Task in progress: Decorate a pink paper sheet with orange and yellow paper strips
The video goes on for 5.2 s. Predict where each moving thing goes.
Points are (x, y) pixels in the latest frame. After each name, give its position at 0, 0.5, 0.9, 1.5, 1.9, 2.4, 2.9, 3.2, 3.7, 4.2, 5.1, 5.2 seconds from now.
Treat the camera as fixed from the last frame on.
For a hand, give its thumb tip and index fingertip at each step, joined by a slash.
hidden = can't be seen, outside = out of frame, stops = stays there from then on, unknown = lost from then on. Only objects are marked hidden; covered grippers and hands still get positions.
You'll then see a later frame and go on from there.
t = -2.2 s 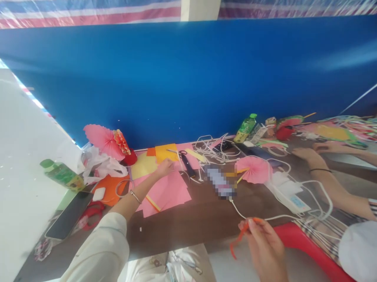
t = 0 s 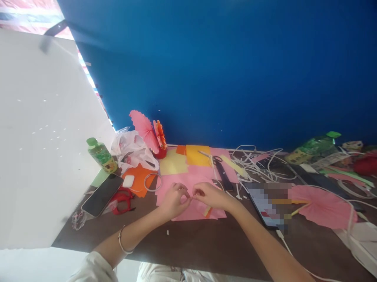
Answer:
orange paper strip: (191, 198) (200, 179) (205, 187) (193, 188) (187, 192) (184, 195) stops
left hand: (190, 199)/(189, 199) (194, 189)/(193, 194) (187, 195)/(192, 195) (189, 214)/(190, 199) (193, 217)/(191, 197) (192, 219)/(191, 198) (191, 217)/(189, 197) (190, 216)/(189, 197) (190, 217)/(189, 197) (190, 216)/(189, 197) (191, 221)/(190, 200) (191, 221)/(190, 200)
right hand: (196, 196)/(196, 199) (200, 193)/(196, 197) (197, 192)/(198, 194) (188, 183)/(190, 185) (183, 184)/(184, 185) (184, 186)/(184, 187) stops

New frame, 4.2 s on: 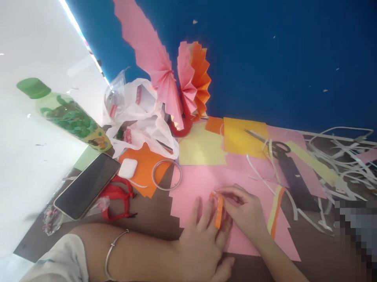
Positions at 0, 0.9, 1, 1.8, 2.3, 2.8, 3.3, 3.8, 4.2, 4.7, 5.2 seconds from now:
orange paper strip: (220, 210) (219, 207) (219, 207) (215, 194) (216, 195) (214, 194) (214, 199) (219, 208) (218, 197) (217, 197) (220, 196)
left hand: (237, 262)/(231, 216) (236, 269)/(231, 220) (236, 269)/(231, 221) (237, 268)/(231, 220) (237, 266)/(231, 218) (236, 265)/(230, 217) (235, 269)/(234, 228) (234, 266)/(229, 221) (232, 263)/(229, 219) (232, 262)/(229, 219) (236, 272)/(228, 222)
right hand: (220, 194)/(217, 193) (219, 193)/(216, 192) (219, 193)/(217, 191) (220, 191)/(220, 186) (224, 186)/(220, 184) (221, 183)/(219, 183) (219, 192)/(217, 194) (222, 197)/(218, 199) (221, 191)/(221, 193) (219, 190)/(219, 192) (221, 189)/(222, 193)

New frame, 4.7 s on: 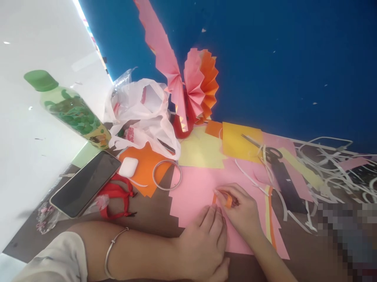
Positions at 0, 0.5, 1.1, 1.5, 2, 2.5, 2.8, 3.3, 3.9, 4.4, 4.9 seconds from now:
orange paper strip: (216, 198) (219, 197) (217, 196) (217, 194) (216, 194) (216, 193) (220, 200) (228, 221) (231, 222) (231, 224) (229, 220)
pink paper sheet with striped edge: (236, 214) (236, 214) (236, 214) (236, 214) (236, 214) (236, 214) (239, 215) (244, 213) (244, 209) stops
left hand: (230, 260)/(227, 219) (232, 270)/(226, 222) (232, 272)/(228, 225) (231, 270)/(228, 225) (231, 270)/(227, 226) (232, 269)/(227, 225) (233, 276)/(233, 240) (228, 243)/(231, 206) stops
right hand: (218, 191)/(218, 194) (220, 190)/(221, 194) (220, 191)/(220, 194) (221, 189)/(222, 192) (219, 185)/(222, 183) (220, 173)/(219, 173) (228, 183)/(227, 184) (230, 195)/(230, 196) (239, 213)/(235, 213) (237, 216)/(235, 214) (221, 196)/(223, 189)

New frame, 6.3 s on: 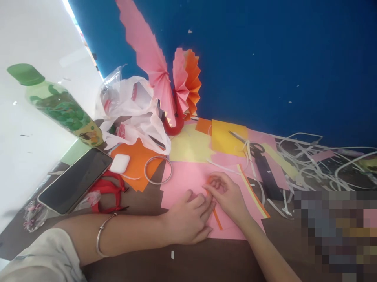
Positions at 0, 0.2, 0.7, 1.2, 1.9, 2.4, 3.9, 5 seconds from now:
orange paper strip: (214, 211) (214, 210) (212, 206) (211, 204) (211, 204) (211, 213) stops
left hand: (213, 228)/(215, 201) (213, 228)/(215, 201) (213, 227)/(215, 201) (213, 228)/(214, 201) (212, 229)/(214, 202) (211, 227)/(214, 204) (255, 177)/(244, 155) (274, 128)/(273, 127)
right hand: (205, 183)/(209, 178) (207, 181)/(209, 177) (204, 179)/(206, 179) (204, 179)/(205, 180) (202, 173)/(205, 166) (225, 168)/(222, 163) (316, 206)/(302, 197) (309, 206)/(296, 201)

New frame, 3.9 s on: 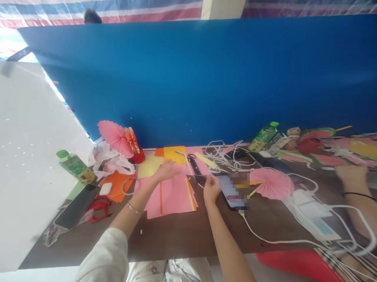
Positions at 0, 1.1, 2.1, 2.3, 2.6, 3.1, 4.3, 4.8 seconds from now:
pale yellow paper strip: hidden (184, 160) (170, 177) (165, 181) (167, 182) (169, 181) (166, 183) (169, 177)
left hand: (178, 171)/(175, 162) (186, 146)/(187, 145) (154, 175)/(154, 176) (160, 178)/(159, 179) (161, 178)/(160, 176) (163, 179)/(160, 179) (165, 186)/(158, 184) (158, 179)/(152, 179)
right hand: (209, 177)/(208, 175) (209, 178)/(205, 178) (191, 179)/(188, 175) (173, 184)/(169, 176) (172, 186)/(166, 182) (175, 182)/(171, 181) (170, 184)/(167, 185) (181, 176)/(181, 178)

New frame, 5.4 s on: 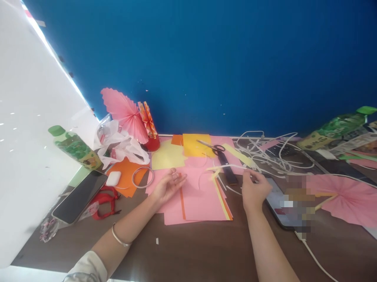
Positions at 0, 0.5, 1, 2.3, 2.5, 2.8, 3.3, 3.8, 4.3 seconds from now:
pale yellow paper strip: (224, 167) (218, 172) (209, 181) (220, 174) (218, 172) (250, 166) (251, 159) (242, 162) (232, 162)
left hand: (177, 176)/(173, 172) (181, 179)/(182, 169) (195, 192)/(195, 176) (186, 170)/(186, 172) (182, 170)/(180, 172) (177, 173)/(176, 173) (175, 165)/(182, 152) (217, 170)/(215, 166) (201, 164)/(200, 164)
right hand: (245, 171)/(243, 169) (228, 174)/(226, 175) (222, 179)/(221, 184) (263, 178)/(262, 180) (263, 176)/(261, 177) (259, 169)/(259, 172) (269, 159)/(264, 160) (260, 157)/(252, 158) (268, 162)/(265, 162)

